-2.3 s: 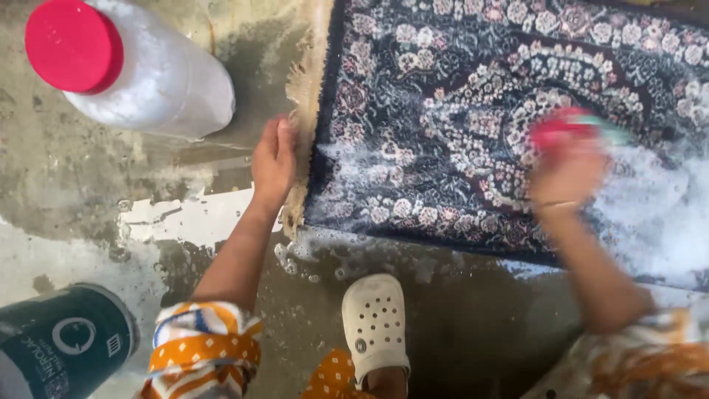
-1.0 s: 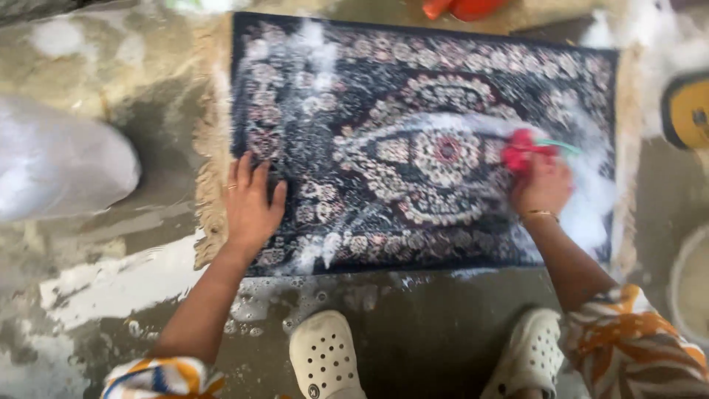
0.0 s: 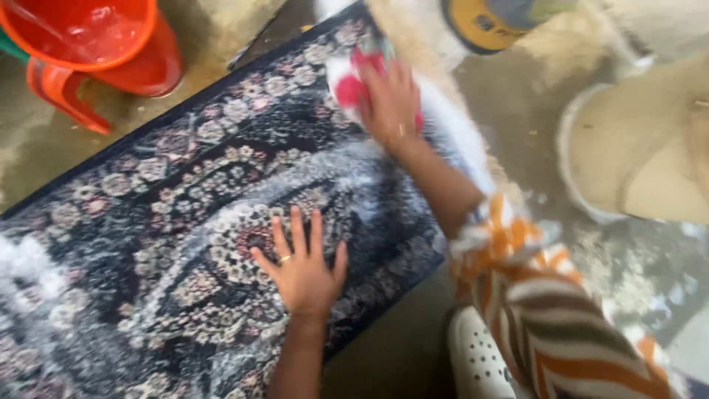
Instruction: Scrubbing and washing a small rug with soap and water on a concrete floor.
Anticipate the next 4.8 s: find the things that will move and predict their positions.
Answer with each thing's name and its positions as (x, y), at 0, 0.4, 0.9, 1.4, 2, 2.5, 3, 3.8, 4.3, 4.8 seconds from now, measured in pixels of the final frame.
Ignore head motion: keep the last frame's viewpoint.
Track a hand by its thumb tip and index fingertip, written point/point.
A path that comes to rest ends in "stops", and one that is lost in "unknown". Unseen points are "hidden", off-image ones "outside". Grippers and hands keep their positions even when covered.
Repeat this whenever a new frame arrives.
red and teal scrub brush: (374, 88) (324, 80) (362, 247) (228, 105) (362, 214) (334, 8) (450, 173) (410, 216) (176, 356) (352, 223)
left hand: (341, 246)/(315, 213) (335, 243)/(307, 210) (260, 263)/(224, 240) (256, 251)/(218, 230) (278, 232)/(251, 204) (289, 200)/(257, 176) (297, 228)/(273, 194) outside outside outside
right hand: (365, 101)/(366, 70) (318, 89)/(310, 62) (355, 265)/(340, 256) (218, 120)/(199, 97) (371, 233)/(351, 226) (336, 4)/(346, 5) (435, 199)/(446, 182) (393, 234)/(397, 224) (192, 360)/(179, 358) (353, 245)/(352, 230)

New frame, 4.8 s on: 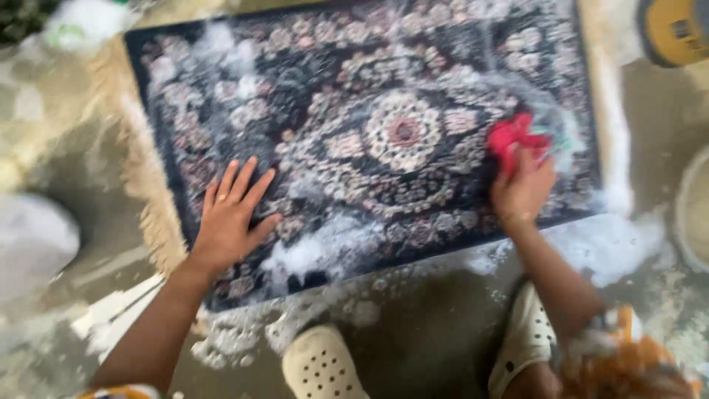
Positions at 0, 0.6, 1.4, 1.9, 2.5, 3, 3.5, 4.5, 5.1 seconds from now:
red and teal scrub brush: (522, 142) (251, 290) (242, 293) (406, 130) (183, 79) (269, 133) (419, 61) (500, 77) (546, 120)
left hand: (278, 219)/(266, 170) (221, 214)/(236, 182) (183, 242)/(197, 220) (264, 272)/(205, 216) (275, 287)/(223, 216) (272, 290)/(215, 214) (296, 213)/(236, 135) (298, 212)/(249, 134) (385, 162)/(378, 119)
right hand: (507, 163)/(516, 149) (266, 308)/(253, 308) (243, 311)/(233, 295) (394, 151)/(403, 133) (190, 108)/(156, 90) (286, 160)/(264, 138) (399, 67)/(407, 51) (477, 107)/(485, 87) (516, 147)/(528, 122)

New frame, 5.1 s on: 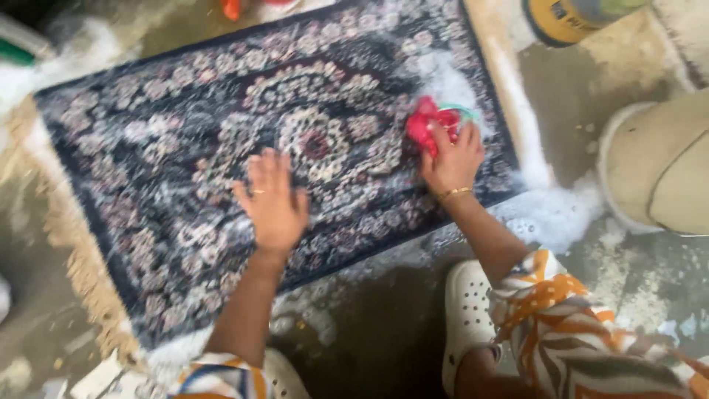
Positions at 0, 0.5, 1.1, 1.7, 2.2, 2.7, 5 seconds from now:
red and teal scrub brush: (439, 125) (443, 4) (502, 158) (442, 21) (371, 26) (457, 79) hidden
left hand: (301, 192)/(282, 156) (364, 159)/(347, 127) (362, 168)/(347, 137) (367, 175)/(345, 143) (367, 172)/(344, 141) (359, 184)/(342, 156) (392, 137)/(378, 104)
right hand: (419, 154)/(423, 130) (429, 30)/outside (486, 183)/(502, 151) (438, 45)/(435, 13) (364, 29)/(359, 20) (463, 105)/(455, 80) unknown

